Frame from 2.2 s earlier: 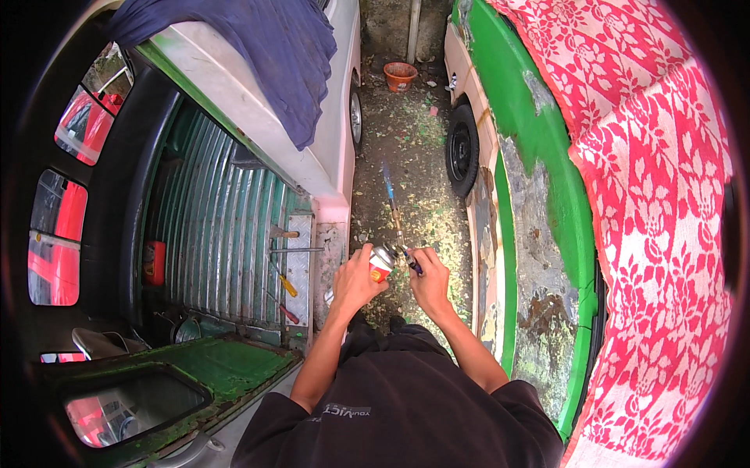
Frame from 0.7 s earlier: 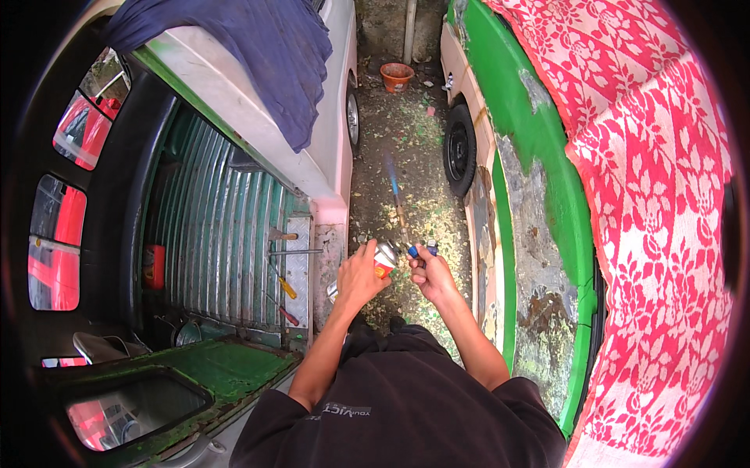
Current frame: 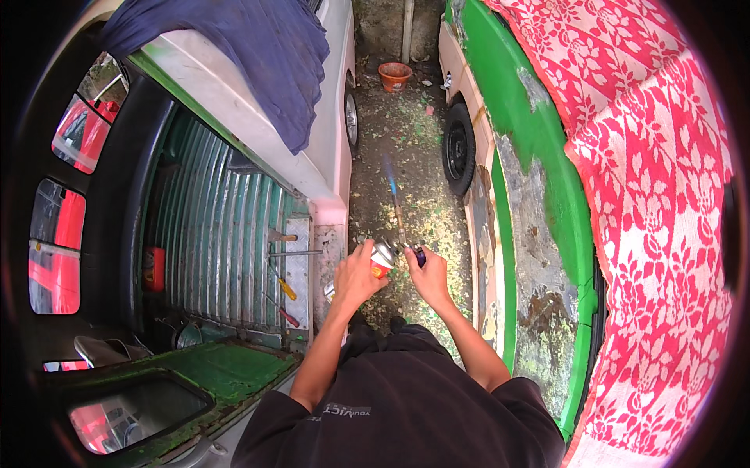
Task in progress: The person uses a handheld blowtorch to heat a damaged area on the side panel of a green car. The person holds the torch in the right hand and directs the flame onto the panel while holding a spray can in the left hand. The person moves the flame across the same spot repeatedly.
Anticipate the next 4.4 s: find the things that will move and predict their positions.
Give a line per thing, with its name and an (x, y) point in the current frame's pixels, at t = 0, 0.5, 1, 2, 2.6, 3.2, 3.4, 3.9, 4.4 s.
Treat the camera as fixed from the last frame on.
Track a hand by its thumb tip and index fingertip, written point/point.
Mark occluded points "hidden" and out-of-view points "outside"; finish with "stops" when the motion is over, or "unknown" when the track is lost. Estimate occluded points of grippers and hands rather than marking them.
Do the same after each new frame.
red and white gas canister with blowtorch head: (379, 263) (379, 264) (380, 264) (380, 267) (384, 268) (391, 264) (402, 259) (402, 260) (410, 247)
purple lighter: (420, 256) (425, 253) (418, 258) (423, 261) (427, 261) (426, 262) (427, 250) (429, 239) (430, 229)
left hand: (384, 279)/(370, 243) (384, 281)/(371, 245) (383, 281)/(370, 245) (383, 285)/(370, 248) (387, 286)/(374, 250) (405, 260)/(394, 234) (412, 249)/(403, 227) (406, 245)/(402, 228) (418, 232)/(410, 215)
right hand: (407, 247)/(415, 264) (413, 244)/(408, 262) (407, 250)/(413, 264) (410, 250)/(405, 269) (416, 250)/(409, 269) (427, 247)/(416, 245) (420, 249)/(411, 242) (417, 239)/(415, 232) (425, 236)/(433, 220)

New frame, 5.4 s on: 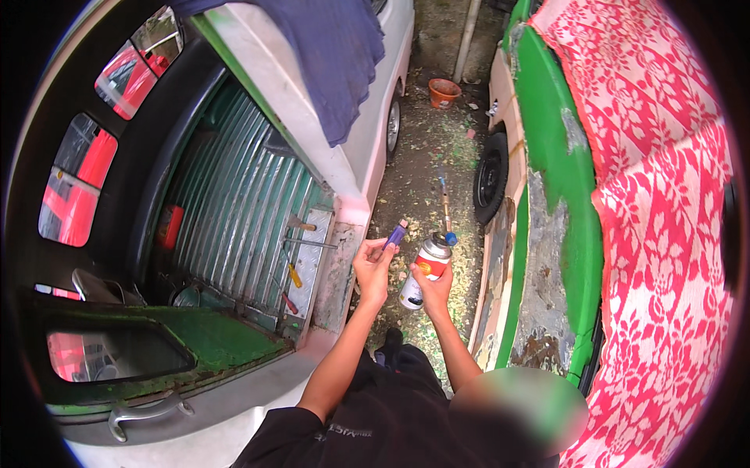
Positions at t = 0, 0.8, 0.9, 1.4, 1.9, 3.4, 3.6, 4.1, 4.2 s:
red and white gas canister with blowtorch head: (429, 267) (380, 275) (378, 273) (381, 276) (383, 276) (456, 222) (458, 211) (454, 139) (454, 128)
purple lighter: (396, 235) (309, 267) (307, 265) (302, 271) (302, 271) (302, 271) (302, 271) hidden hidden
yellow-handled scraping tool: (292, 270) (292, 270) (292, 270) (292, 266) (294, 269) (418, 191) (427, 178) (447, 113) (448, 101)
left hand: (391, 245)/(386, 241) (312, 275)/(311, 281) (311, 273)/(310, 277) (305, 276)/(299, 277) (301, 278)/(296, 278) (417, 212)/(418, 200) (429, 202)/(436, 196) (458, 149)/(449, 133) (459, 140)/(453, 123)
right hand: (411, 265)/(430, 253) (370, 268)/(390, 262) (368, 268)/(387, 262) (371, 269)/(391, 264) (372, 270)/(391, 265) (448, 216)/(464, 208) (454, 200)/(467, 195) (454, 130)/(462, 132) (454, 120)/(462, 120)

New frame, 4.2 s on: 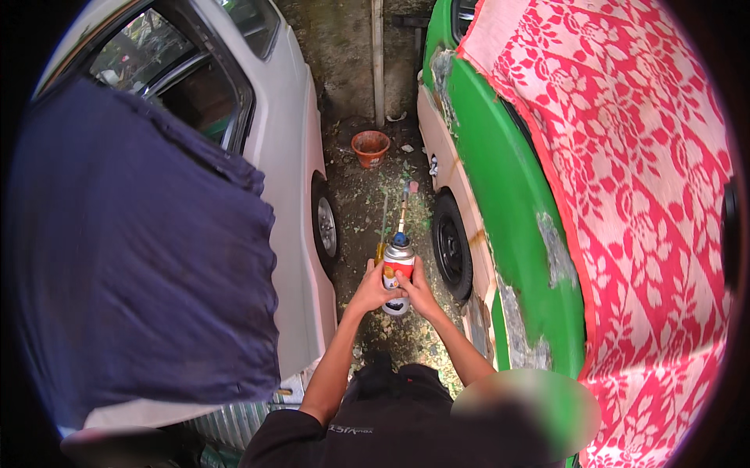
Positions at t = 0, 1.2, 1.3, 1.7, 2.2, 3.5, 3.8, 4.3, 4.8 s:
red and white gas canister with blowtorch head: (397, 275) (377, 131) (374, 127) (380, 114) (392, 114) (389, 107) (383, 106) (383, 105) (377, 105)
yellow-handled scraping tool: (381, 243) (404, 121) (406, 115) (429, 104) (435, 100) (428, 96) stops
left hand: (408, 295)/(394, 262) (382, 135)/(382, 130) (379, 131)/(380, 124) (384, 117)/(387, 113) (397, 117)/(397, 114) (393, 110)/(399, 103) (388, 110)/(394, 103) (386, 108)/(393, 102) (381, 109)/(389, 104)
right hand: (396, 271)/(405, 253) (402, 129)/(398, 131) (408, 125)/(406, 128) (431, 119)/(428, 120) (435, 115)/(432, 116) (426, 107)/(432, 110) stops

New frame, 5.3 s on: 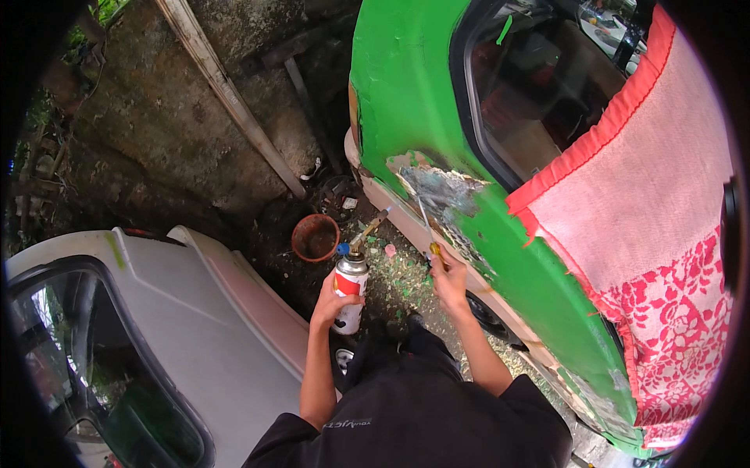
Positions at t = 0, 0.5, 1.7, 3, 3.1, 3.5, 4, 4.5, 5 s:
red and white gas canister with blowtorch head: (348, 292) (340, 300) (348, 292) (342, 287) (339, 288) (324, 299) (333, 306) (344, 297) (345, 293)
left hand: (363, 300)/(357, 274) (358, 303)/(350, 280) (362, 299)/(357, 276) (357, 293)/(353, 270) (353, 294)/(350, 270) (336, 305)/(333, 284) (344, 312)/(341, 291) (357, 303)/(352, 282) (357, 298)/(352, 277)
right hand: (431, 253)/(435, 243) (433, 260)/(428, 260) (428, 255)/(430, 242) (426, 259)/(431, 246) (424, 255)/(428, 242) (421, 257)/(428, 244) (422, 254)/(428, 240) stops

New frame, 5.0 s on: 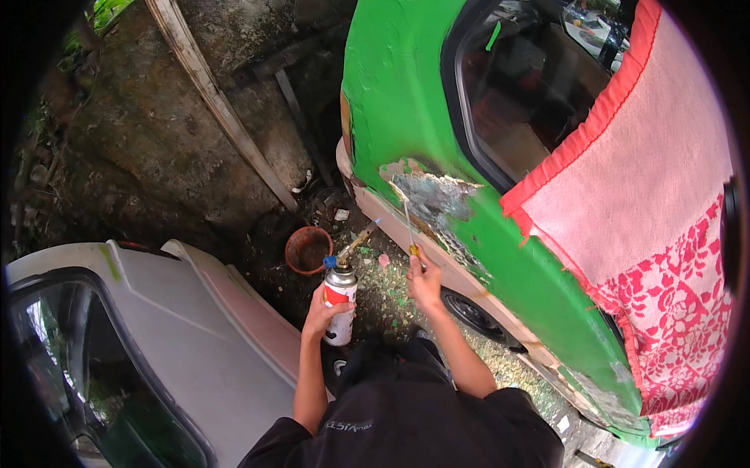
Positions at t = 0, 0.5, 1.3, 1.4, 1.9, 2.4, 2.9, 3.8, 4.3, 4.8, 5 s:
red and white gas canister with blowtorch head: (340, 303) (338, 299) (324, 303) (328, 303) (342, 311) (344, 310) (339, 302) (326, 303) stops
left hand: (352, 307)/(347, 287) (352, 300)/(346, 280) (340, 305)/(333, 284) (340, 305)/(333, 285) (356, 312)/(348, 290) (360, 312)/(352, 289) (354, 303)/(346, 281) (340, 308)/(333, 285) stops

